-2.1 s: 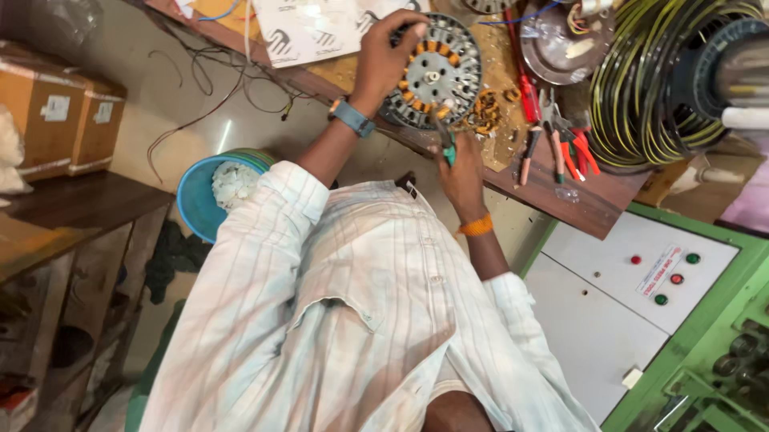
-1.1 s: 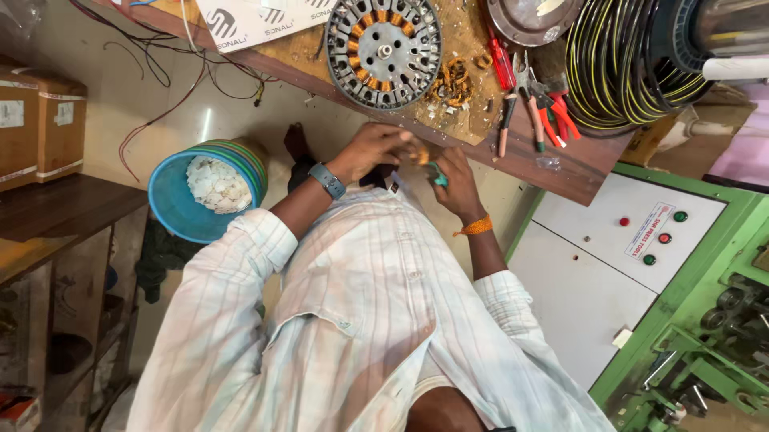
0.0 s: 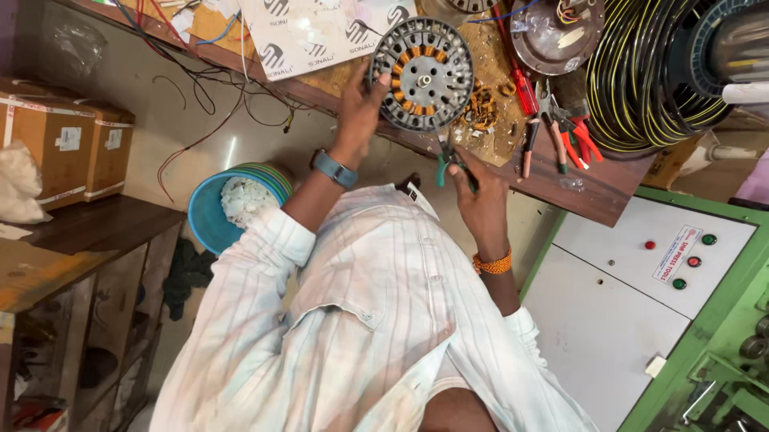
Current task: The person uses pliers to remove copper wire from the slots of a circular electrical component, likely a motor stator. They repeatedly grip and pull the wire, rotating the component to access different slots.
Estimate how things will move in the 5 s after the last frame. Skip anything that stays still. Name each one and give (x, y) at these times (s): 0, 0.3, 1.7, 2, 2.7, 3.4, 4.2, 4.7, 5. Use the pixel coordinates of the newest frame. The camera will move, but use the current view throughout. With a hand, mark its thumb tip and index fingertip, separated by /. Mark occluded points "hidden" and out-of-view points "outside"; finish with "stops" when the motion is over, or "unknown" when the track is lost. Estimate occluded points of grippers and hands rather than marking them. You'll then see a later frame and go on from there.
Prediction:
green-handled pliers: (448, 160) (454, 156) (450, 134) (457, 138) (450, 140) (446, 148) (470, 155) (482, 141) (466, 152)
left hand: (388, 75)/(382, 58) (384, 80)/(377, 65) (401, 69)/(396, 40) (403, 70)/(400, 39) (399, 67)/(398, 38) (395, 69)/(396, 41) (390, 68)/(389, 40) (391, 50)/(379, 34) (387, 53)/(379, 41)
right hand: (451, 167)/(460, 147) (454, 164)/(462, 145) (444, 146)/(444, 137) (447, 150)/(451, 152) (438, 155)/(432, 145) (446, 144)/(426, 157) (467, 157)/(453, 160) (492, 133)/(492, 129) (481, 151)/(477, 142)

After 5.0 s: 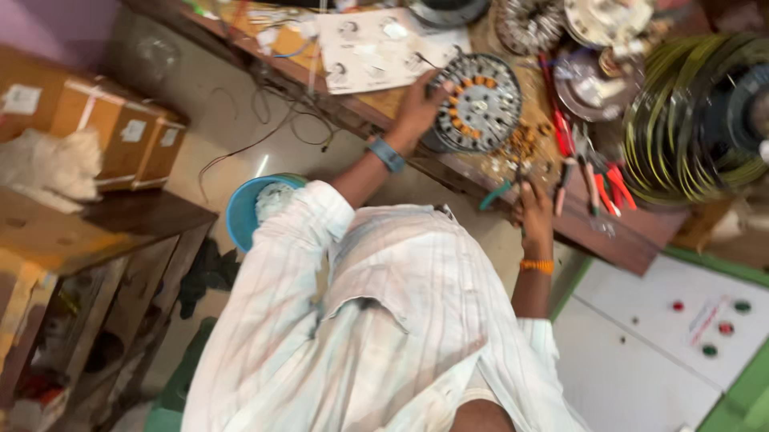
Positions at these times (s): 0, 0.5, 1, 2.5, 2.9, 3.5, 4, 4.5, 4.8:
green-handled pliers: (509, 185) (510, 191) (509, 196) (545, 167) (521, 143) (516, 162) (506, 163) stops
left hand: (450, 85)/(440, 75) (301, 49)/(268, 36) (252, 12)/outside (428, 70)/(436, 68) (403, 75)/(409, 71) (419, 58)/(421, 52) (449, 77)/(442, 59) (474, 68)/(472, 52) (475, 68)/(474, 52)
right hand: (525, 185)/(520, 177) (516, 193)/(515, 186) (514, 198)/(513, 194) (556, 177)/(552, 170) (527, 154)/(534, 137) (521, 168)/(526, 154) (506, 174)/(513, 162) stops

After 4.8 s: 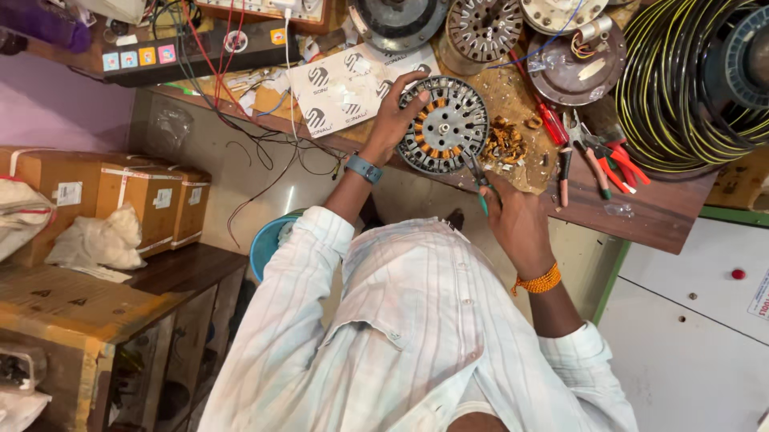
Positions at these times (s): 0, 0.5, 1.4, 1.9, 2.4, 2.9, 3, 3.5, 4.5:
green-handled pliers: (482, 181) (473, 174) (468, 179) (503, 181) (540, 169) (526, 197) (526, 198) (530, 165) (484, 187)
small copper wire coil: hidden hidden (450, 150) (508, 154) (514, 153) (522, 153) (522, 157) hidden hidden
small white insulation piece: hidden hidden hidden hidden hidden (504, 151) (484, 159) hidden hidden
left hand: (427, 94)/(426, 76) (423, 94)/(422, 76) (421, 92)/(420, 75) (425, 87)/(421, 66) (436, 92)/(431, 70) (501, 161)/(514, 146) (484, 165)/(496, 157) (401, 183)/(406, 166) (410, 120)/(403, 106)
right hand: (484, 191)/(490, 176) (474, 186)/(481, 168) (461, 185)/(469, 171) (483, 183)/(482, 182) (531, 168)/(527, 168) (521, 202)/(504, 206) (518, 201)/(504, 208) (530, 159)/(533, 147) (484, 193)/(487, 175)

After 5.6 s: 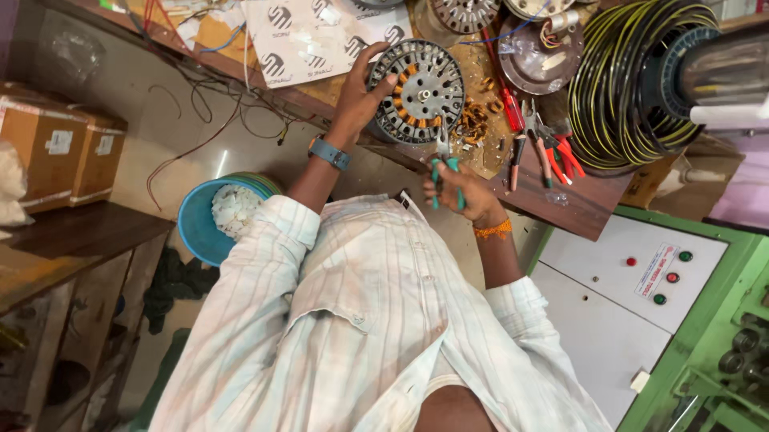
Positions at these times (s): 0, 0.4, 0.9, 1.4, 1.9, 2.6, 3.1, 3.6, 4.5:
green-handled pliers: (443, 157) (439, 156) (484, 147) (477, 158) (461, 152) (458, 155) (458, 153) (453, 152) (494, 154)
left hand: (398, 80)/(388, 46) (399, 84)/(385, 50) (385, 66)/(378, 54) (390, 65)/(384, 72) (385, 66)/(376, 61) (416, 56)/(414, 42) stops
right hand: (437, 168)/(429, 171) (432, 158)/(442, 154) (474, 148)/(483, 156) (489, 160)/(487, 156) (469, 160)/(473, 143) (468, 161)/(471, 146) (465, 161)/(468, 145) (443, 161)/(454, 151) (484, 152)/(484, 157)

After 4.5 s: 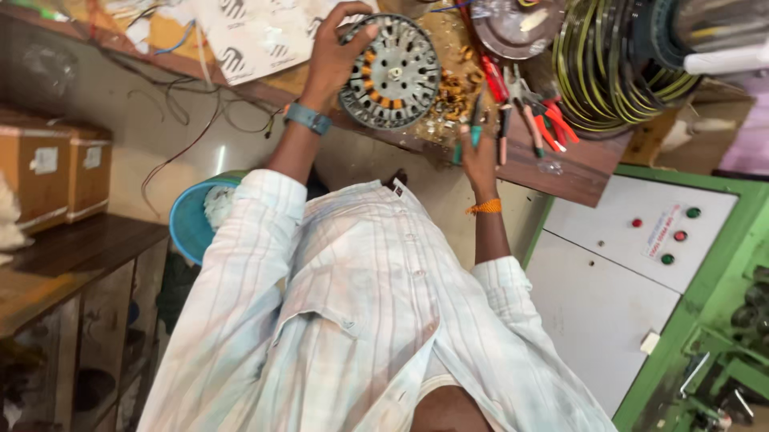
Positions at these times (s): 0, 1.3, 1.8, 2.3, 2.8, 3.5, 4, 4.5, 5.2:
green-handled pliers: (472, 127) (458, 124) (460, 138) (429, 151) (425, 140) (423, 135) (421, 136) (468, 139) (452, 129)
small copper wire coil: hidden hidden hidden (406, 109) (406, 109) (406, 109) (410, 111) (480, 109) hidden
left hand: (373, 35)/(369, 15) (358, 44)/(359, 29) (362, 38)/(363, 25) (365, 37)/(367, 29) (367, 38)/(369, 28) (369, 38)/(370, 25) (371, 37)/(371, 26) (368, 42)/(370, 26) (346, 36)/(340, 19)
right hand: (462, 126)/(463, 131) (473, 124)/(467, 132) (482, 135)/(477, 147) (432, 162)/(435, 141) (428, 156)/(434, 137) (424, 140)/(432, 123) (413, 151)/(419, 148) (449, 144)/(452, 141) (459, 126)/(463, 121)

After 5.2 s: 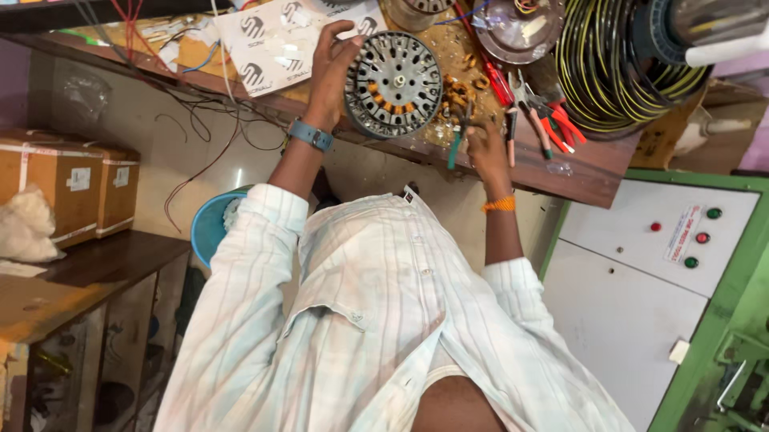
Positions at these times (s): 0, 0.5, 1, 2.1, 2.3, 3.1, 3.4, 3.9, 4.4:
green-handled pliers: (461, 132) (454, 131) (457, 123) (441, 147) (441, 144) (434, 151) (434, 152) (433, 147) (424, 148)
left hand: (358, 44)/(352, 30) (381, 47)/(381, 35) (383, 41)/(385, 32) (381, 54)/(367, 23) (380, 59)/(372, 28) (374, 58)/(348, 18) (375, 60)/(346, 16) stops
right hand: (468, 129)/(471, 124) (461, 142)/(464, 123) (472, 130)/(467, 139) (439, 154)/(444, 134) (444, 155)/(446, 133) (434, 162)/(438, 138) (432, 162)/(437, 138) (420, 155)/(432, 129) (425, 154)/(430, 141)

